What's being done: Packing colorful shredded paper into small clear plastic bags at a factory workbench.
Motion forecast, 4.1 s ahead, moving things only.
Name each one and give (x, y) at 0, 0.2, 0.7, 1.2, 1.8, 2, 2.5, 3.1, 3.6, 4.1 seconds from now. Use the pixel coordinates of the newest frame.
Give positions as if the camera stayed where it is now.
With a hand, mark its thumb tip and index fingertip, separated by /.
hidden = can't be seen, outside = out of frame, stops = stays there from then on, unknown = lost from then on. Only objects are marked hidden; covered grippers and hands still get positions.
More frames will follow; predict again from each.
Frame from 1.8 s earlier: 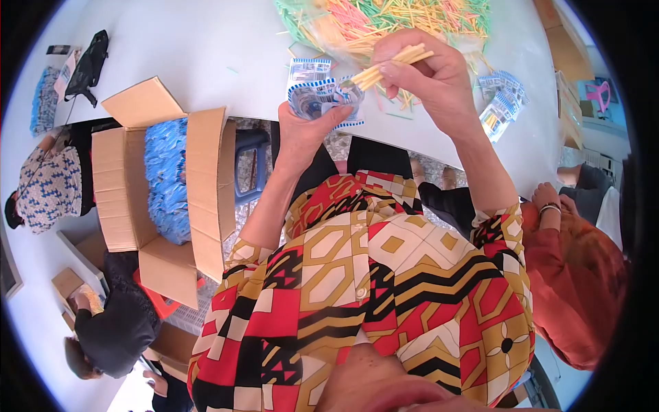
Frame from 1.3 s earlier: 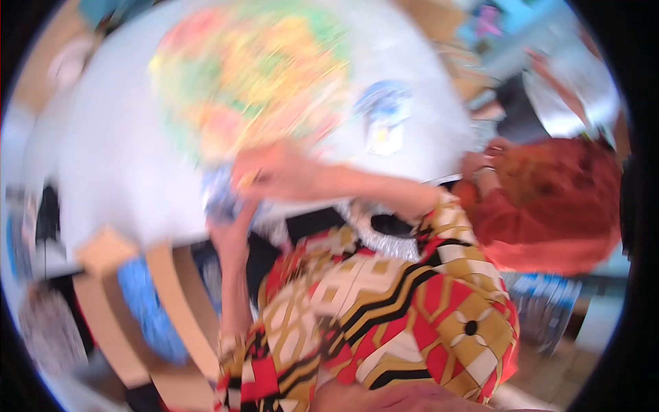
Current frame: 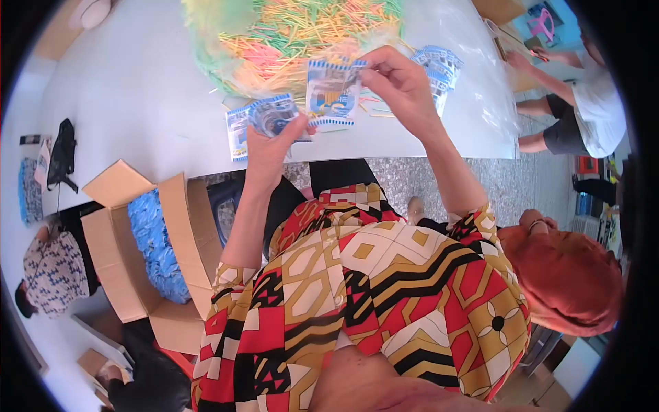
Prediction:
stack of small blue-striped plastic bags: (275, 116) (265, 124) (290, 123) (300, 120) (288, 135) (290, 137) (304, 137) (299, 136) (305, 137) (310, 139)
bunch of yellow sticks: (327, 99) (365, 109) (420, 104) (417, 106) stops
small blue-striped bag for yellow sticks: (333, 93) (387, 107) (438, 104) (423, 110) (423, 110) (423, 110) (423, 110) (423, 110) (432, 104) (424, 109)
left hand: (307, 119)/(303, 113) (291, 120)/(291, 120) (303, 120)/(309, 115) (320, 125)/(319, 118) (306, 141)/(302, 129) (305, 142)/(301, 129) (320, 146)/(315, 131) (320, 146)/(312, 130) (324, 147)/(316, 131) (327, 148)/(320, 132)
right hand: (364, 79)/(356, 70) (388, 94)/(385, 91) (435, 96)/(435, 94) (426, 94)/(432, 83) (305, 136)/(306, 120) (308, 140)/(310, 127) (325, 136)/(328, 125) (395, 96)/(392, 85) (430, 92)/(430, 86) (422, 101)/(426, 92)

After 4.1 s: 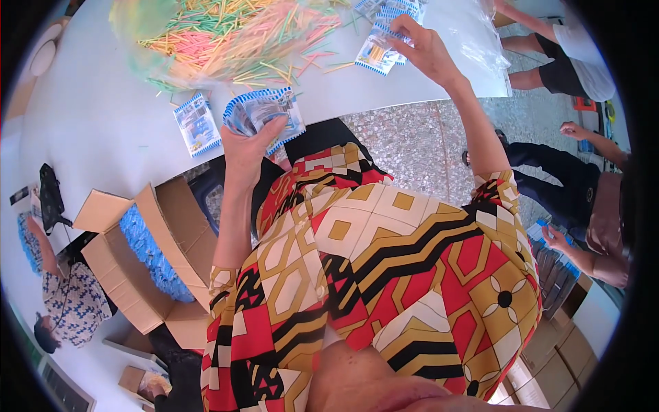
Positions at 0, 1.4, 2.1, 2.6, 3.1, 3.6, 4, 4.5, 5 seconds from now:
stack of small blue-striped plastic bags: (262, 113) (265, 108) (248, 121) (250, 127) (229, 122) (198, 124) (199, 122) (200, 125) (205, 124)
small blue-striped bag for yellow sticks: (379, 50) (358, 33) stops
left hand: (281, 119)/(271, 103) (286, 113)/(279, 101) (269, 123)/(259, 118) (274, 131)/(268, 121) (255, 125)/(248, 114) (226, 113)/(220, 104) (215, 120)/(205, 110) (215, 119)/(205, 108) (222, 117)/(211, 105)
right hand: (387, 43)/(389, 33) (403, 43)/(417, 25) (279, 127)/(268, 123) (283, 106)/(273, 104) (247, 107)/(233, 102) (209, 109)/(201, 102) (197, 33)/(205, 25) (197, 26)/(201, 24) (214, 26)/(224, 21)

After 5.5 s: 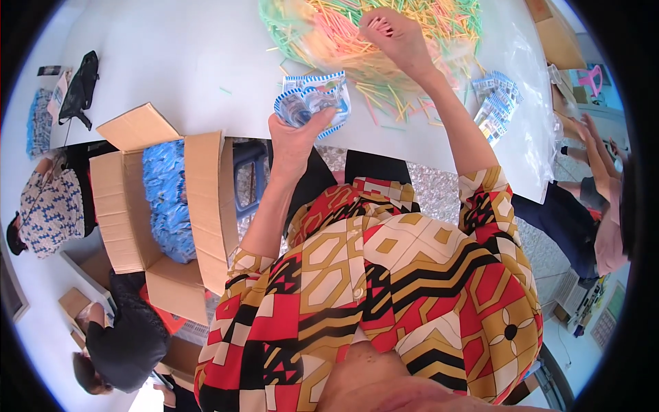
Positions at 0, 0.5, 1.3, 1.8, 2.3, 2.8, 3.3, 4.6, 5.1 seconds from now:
stack of small blue-striped plastic bags: (311, 106) (313, 106) (329, 111) (328, 109) (332, 102) (327, 100) (316, 100) (356, 110) (343, 110)
bunch of pink sticks: (381, 27) (387, 25) (380, 70) (385, 86) (371, 78) (363, 74) (402, 91) (464, 132) (464, 132)
small blue-striped bag for pink sticks: hidden hidden (353, 110) (355, 110) (360, 104) (364, 98) (408, 85) (472, 130) (472, 130)
right hand: (359, 31)/(360, 26) (382, 25)/(386, 29) (369, 64)/(365, 64) (368, 92)/(367, 84) (361, 86)/(357, 72) (389, 73)/(377, 55) (424, 84)/(417, 77) (393, 116)/(396, 100) (368, 103)/(365, 95)

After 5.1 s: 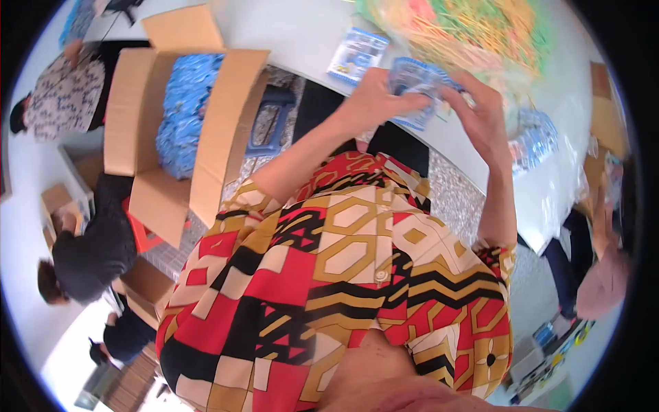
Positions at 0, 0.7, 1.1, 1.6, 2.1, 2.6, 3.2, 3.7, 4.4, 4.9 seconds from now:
stack of small blue-striped plastic bags: (417, 85) (400, 80) (400, 80) (403, 90) (404, 94) (387, 76) (381, 74) (385, 77) (381, 71) (388, 77)
bunch of pink and yellow sticks: hidden hidden hidden hidden hidden hidden hidden (449, 8) (460, 63) (450, 82)
small blue-striped bag for pink and yellow sticks: hidden hidden hidden hidden hidden hidden (403, 75) (407, 78) (406, 72) (417, 82)
left hand: (425, 102)/(426, 91) (411, 95)/(416, 88) (417, 100)/(415, 88) (419, 110)/(417, 96) (417, 114)/(414, 106) (408, 92)/(404, 75) (404, 91)/(401, 67) (408, 96)/(403, 70) (403, 88)/(401, 67) (410, 92)/(408, 75)
right hand: (443, 90)/(442, 83) (436, 101)/(439, 81) (439, 106)/(442, 91) (433, 119)/(433, 106) (431, 112)/(433, 103) (435, 71)/(432, 62) (423, 19)/(441, 21) (440, 19)/(447, 19) (444, 70)/(443, 65) (432, 84)/(433, 79)

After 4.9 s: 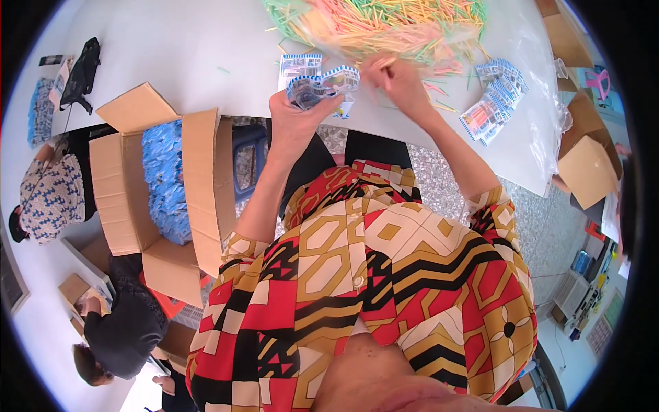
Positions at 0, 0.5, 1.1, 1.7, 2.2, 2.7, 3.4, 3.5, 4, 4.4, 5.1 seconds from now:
stack of small blue-striped plastic bags: (314, 91) (327, 86) (338, 66) (342, 71) (340, 75) (336, 78) (336, 82) (336, 82) (321, 73) (336, 75) (342, 79)
bunch of pink and yellow sticks: (382, 65) (389, 61) (373, 54) (385, 61) (379, 64) (379, 65) (376, 68) (376, 67) (393, 83) (439, 108) (455, 113)
small blue-striped bag for pink and yellow sticks: (342, 82) (351, 82) (365, 65) (372, 71) (370, 74) (373, 78) (375, 86) (376, 85) (399, 74) (446, 102) (477, 112)
left hand: (339, 96)/(332, 80) (347, 98)/(343, 91) (361, 81)/(356, 74) (363, 83)/(359, 76) (365, 88)/(361, 78) (365, 93)/(362, 78) (365, 95)/(362, 81) (366, 96)/(363, 81) (354, 84)/(349, 74) (346, 71)/(356, 75) (362, 87)/(362, 82)
right hand: (366, 75)/(365, 70) (371, 67)/(363, 62) (385, 36)/(365, 48) (390, 30)/outside (384, 41)/(362, 4) (389, 66)/(376, 57) (383, 77)/(378, 61) (381, 78)/(377, 62) (412, 74)/(408, 64) (455, 102)/(455, 95) (421, 89)/(427, 71)

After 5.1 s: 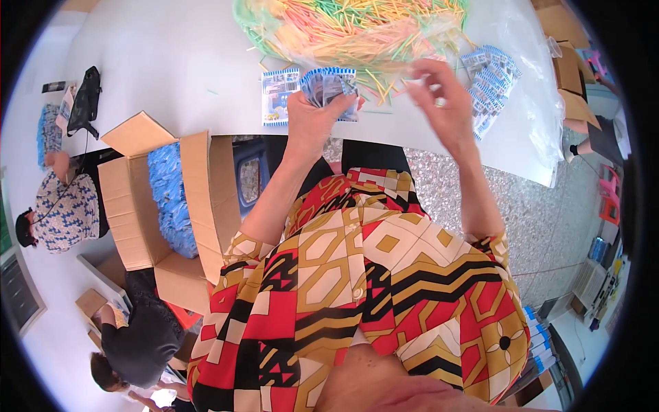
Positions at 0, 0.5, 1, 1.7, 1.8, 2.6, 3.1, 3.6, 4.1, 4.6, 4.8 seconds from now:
stack of small blue-striped plastic bags: (329, 89) (325, 92) (309, 89) (320, 97) (319, 98) (306, 92) (327, 102) (307, 97) (312, 108) stops
bunch of pink and yellow sticks: (457, 119) (472, 125) stops
large clear bag of colorful sticks: (351, 26) (351, 26) (351, 26) (351, 26) (351, 26) (351, 26) (351, 26) (351, 26) (351, 26) outside outside
left hand: (350, 96)/(350, 90) (340, 97)/(338, 87) (336, 100)/(330, 84) (349, 111)/(339, 91) (348, 111)/(338, 89) (333, 102)/(324, 84) (346, 114)/(342, 98) (339, 105)/(332, 90) (341, 117)/(332, 102) (333, 126)/(308, 84) (334, 127)/(310, 87)
right hand: (411, 92)/(416, 72) (348, 87)/(353, 75) (346, 84)/(336, 61) (347, 92)/(347, 75) (347, 90)/(349, 81) (350, 91)/(343, 61) (354, 90)/(353, 76) (356, 102)/(343, 75) (343, 123)/(343, 114) (456, 5)/outside (491, 10)/(489, 3)

